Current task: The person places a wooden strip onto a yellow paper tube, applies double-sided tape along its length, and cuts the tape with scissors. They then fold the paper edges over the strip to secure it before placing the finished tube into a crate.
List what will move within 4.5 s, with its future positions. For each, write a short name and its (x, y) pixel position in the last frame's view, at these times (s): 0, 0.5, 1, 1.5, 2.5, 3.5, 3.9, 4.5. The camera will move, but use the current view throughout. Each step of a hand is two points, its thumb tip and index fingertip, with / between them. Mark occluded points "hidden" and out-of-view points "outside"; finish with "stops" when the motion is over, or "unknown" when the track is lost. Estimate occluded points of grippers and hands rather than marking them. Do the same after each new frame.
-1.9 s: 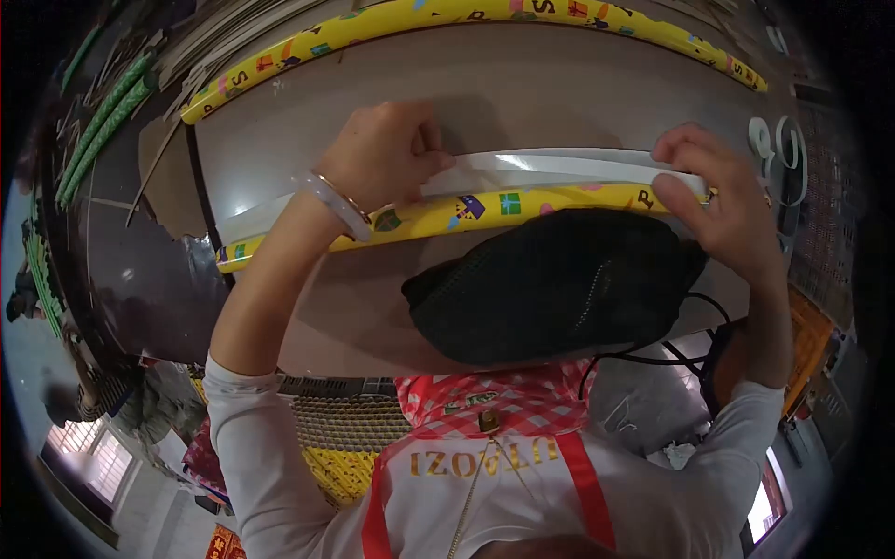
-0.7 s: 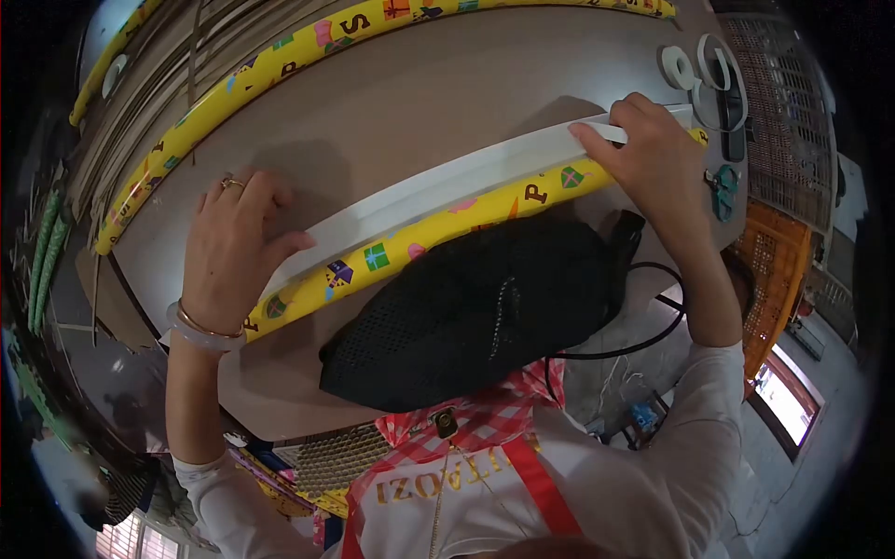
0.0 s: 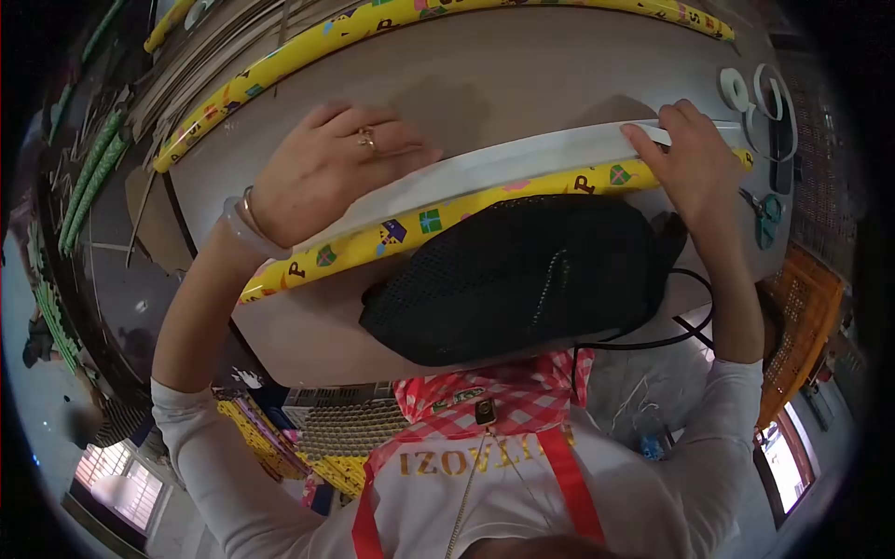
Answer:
yellow patterned paper tube: (461, 212) (528, 192) (549, 189) (574, 184) (569, 184) (559, 184) stops
white double-sided tape roll: (657, 136) (647, 141) (703, 146) (748, 154) (736, 146) (728, 142) stops
left hand: (381, 186)/(430, 151) (398, 190)/(452, 170) (556, 153)/(588, 146) (516, 166)/(553, 153) (508, 167)/(548, 152) (511, 168)/(553, 153) (508, 168)/(556, 150) (587, 148)/(615, 146)
right hand: (634, 129)/(663, 127) (630, 136)/(655, 130) (622, 137)/(651, 127) (723, 152)/(733, 145) (717, 142)/(735, 134) stops

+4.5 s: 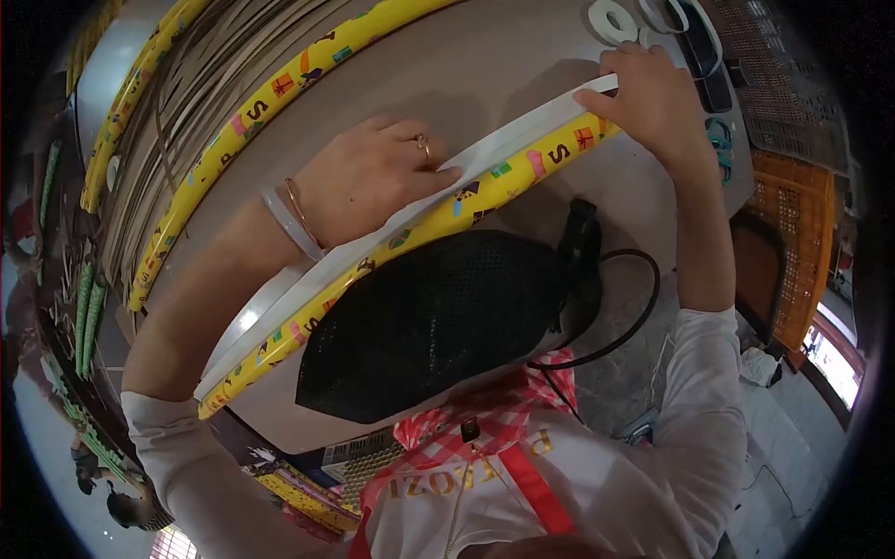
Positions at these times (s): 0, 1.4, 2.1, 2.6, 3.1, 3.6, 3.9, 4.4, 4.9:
yellow patterned paper tube: (406, 235) (431, 225) (418, 225) stops
white double-sided tape roll: (606, 84) (602, 63) (590, 54) stops
teal-handled scissors: (719, 144) (719, 144) (700, 176) (688, 156) (679, 137) (678, 136) (676, 134) (675, 129) (674, 122)
left hand: (418, 192)/(451, 172) (495, 142)/(539, 121) (494, 141)/(549, 115) (488, 142)/(558, 116) (489, 141)/(560, 118) (494, 141)/(559, 118) stops
right hand: (591, 93)/(617, 77) (648, 86)/(644, 61) (712, 199)/(718, 169) (695, 165)/(686, 159) (686, 142)/(680, 143) (686, 139)/(680, 137) (684, 135)/(682, 139) (680, 134)/(686, 140) (682, 126)/(688, 134)

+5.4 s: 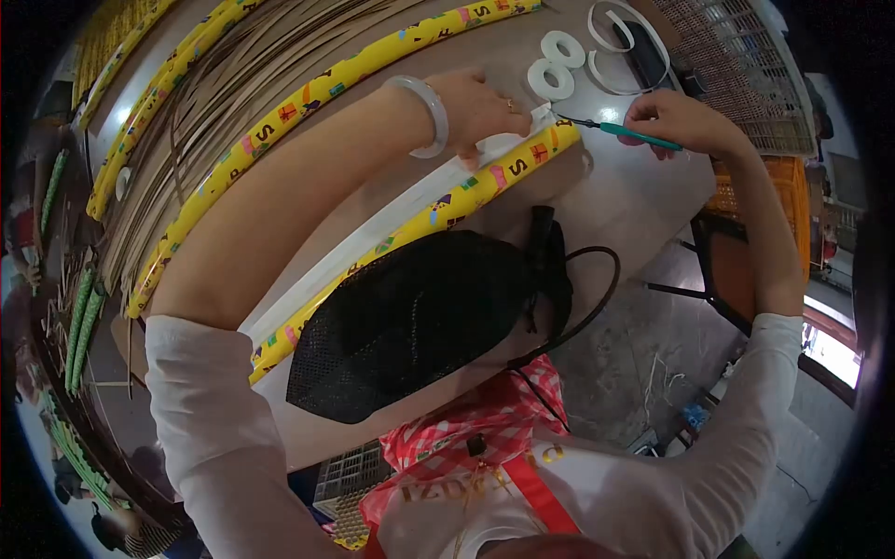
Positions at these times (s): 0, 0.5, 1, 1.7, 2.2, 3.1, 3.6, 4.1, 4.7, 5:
yellow patterned paper tube: (400, 235) (405, 234) (407, 232) (404, 232) (397, 232) (393, 233) (394, 230) (400, 211) (327, 278) (294, 295)
white double-sided tape roll: (551, 80) (551, 80) (551, 80) (551, 80) (551, 80) (540, 72) (684, 68) (680, 144) (688, 152) (688, 152)
teal-handled scissors: (615, 129) (616, 136) (620, 132) (615, 134) (634, 143) (642, 146) stops
left hand: (466, 156)/(515, 132) (470, 161)/(524, 126) (469, 157)/(526, 125) (464, 156)/(521, 127) (469, 152)/(520, 131) (466, 157)/(520, 130) (464, 159)/(525, 132) (464, 157)/(533, 126) (157, 358)/(148, 344) (176, 404)/(171, 398)
right hand: (623, 129)/(633, 142) (625, 139)/(631, 148) (627, 132)/(638, 145) (623, 136)/(630, 147) (648, 161)/(645, 133) (545, 97)/(554, 83) (675, 89)/(688, 81) (680, 154)/(691, 143) (702, 158)/(713, 148) (621, 106)/(618, 80)

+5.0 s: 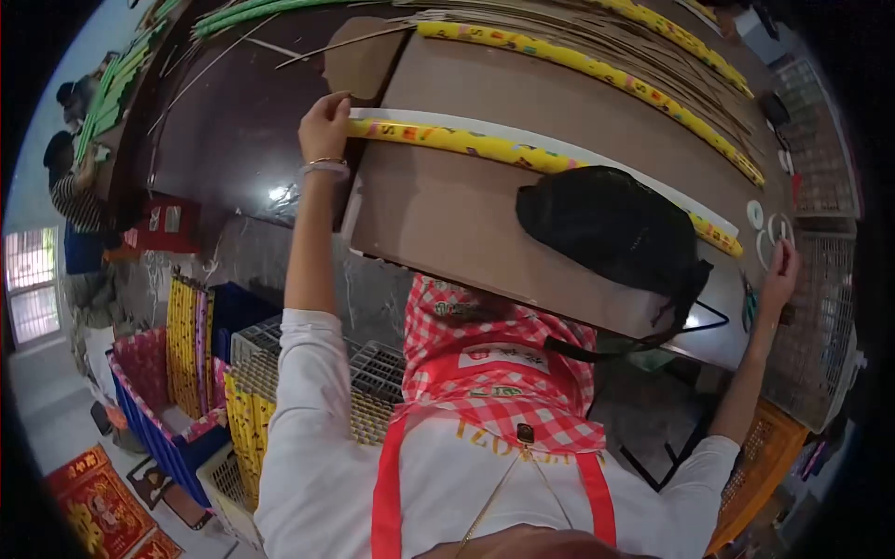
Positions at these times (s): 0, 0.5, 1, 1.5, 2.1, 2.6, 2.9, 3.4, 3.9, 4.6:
yellow patterned paper tube: (552, 162) (533, 157) (560, 163) (637, 176) (642, 185) (566, 158) (547, 156) (555, 161) (549, 162) (541, 162)
teal-handled scissors: (748, 303) (748, 303) (748, 303) (756, 306) (756, 325) hidden hidden hidden hidden hidden
left hand: (347, 102)/(343, 97) (376, 146)/(372, 113) (414, 143)/(415, 118) (449, 133)/(463, 110) (472, 139)/(486, 109) (375, 68)/(372, 66) (391, 87)/(391, 89) (395, 101)/(397, 107) stops
right hand: (775, 249)/(779, 240) (687, 223)/(687, 199) (744, 320)/(758, 305) (743, 315)/(756, 314) (783, 266)/(785, 258) (503, 96)/(501, 87) (426, 100)/(424, 91) (411, 97)/(416, 91) (406, 90)/(412, 86) (397, 95)/(410, 92)

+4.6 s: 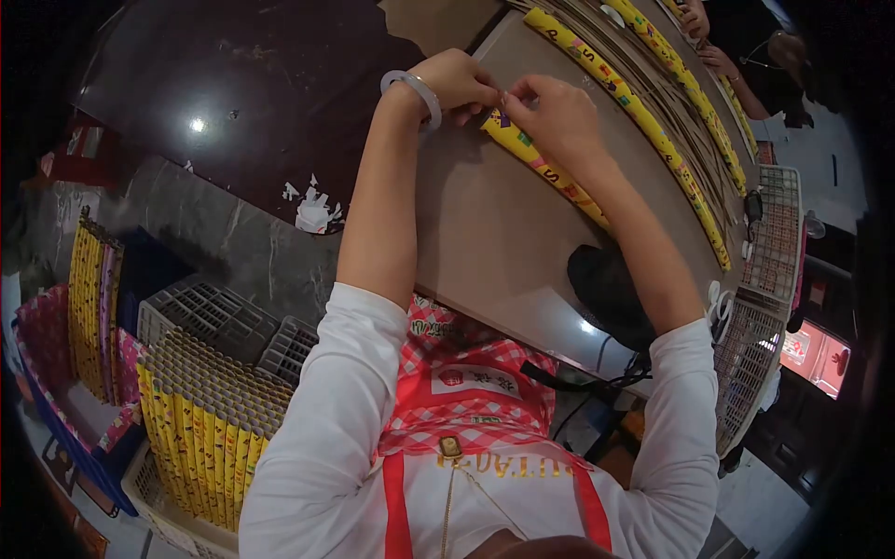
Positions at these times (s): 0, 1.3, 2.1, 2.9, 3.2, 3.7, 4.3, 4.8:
yellow patterned paper tube: (615, 233) (615, 232) (615, 235) (621, 238) (624, 240) (626, 239) (630, 238) (641, 249)
white tape backing strip: hidden hidden hidden hidden hidden hidden (526, 114) (556, 120)
right hand: (512, 98)/(522, 99) (513, 100)/(511, 96) (512, 102)/(519, 98) (526, 111)/(534, 112) (513, 108)/(528, 114) (513, 105)/(524, 111) (550, 120)/(554, 122) (693, 261)/(688, 269)

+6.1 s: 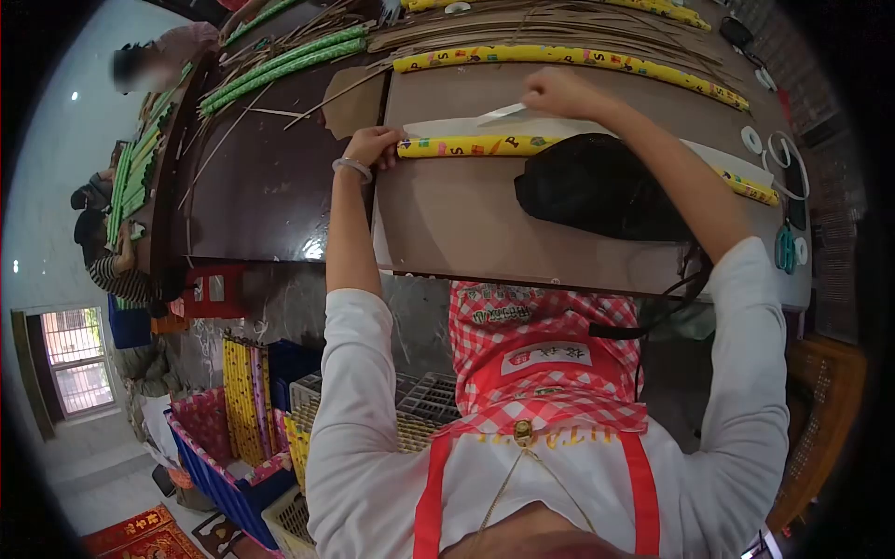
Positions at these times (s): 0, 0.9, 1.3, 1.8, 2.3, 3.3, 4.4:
yellow patterned paper tube: (594, 147) (591, 151) (612, 145) stops
white tape backing strip: (502, 112) (738, 195) (700, 175) stops
thin wooden strip: (338, 94) (338, 94) (338, 94) (338, 94) (338, 94) (374, 67) (612, 284)
left hand: (400, 131)/(403, 135) (384, 134)/(387, 128) (457, 163)/(461, 134) (484, 155)/(489, 133) (449, 128)/(452, 111) (296, 80)/(292, 84) (453, 285)/(462, 282)
right hand: (528, 101)/(538, 101) (807, 212)/(812, 196) (728, 196)/(727, 169) (729, 189)/(728, 169) (753, 198)/(751, 183) (771, 240)/(781, 228) (755, 260)/(752, 274)

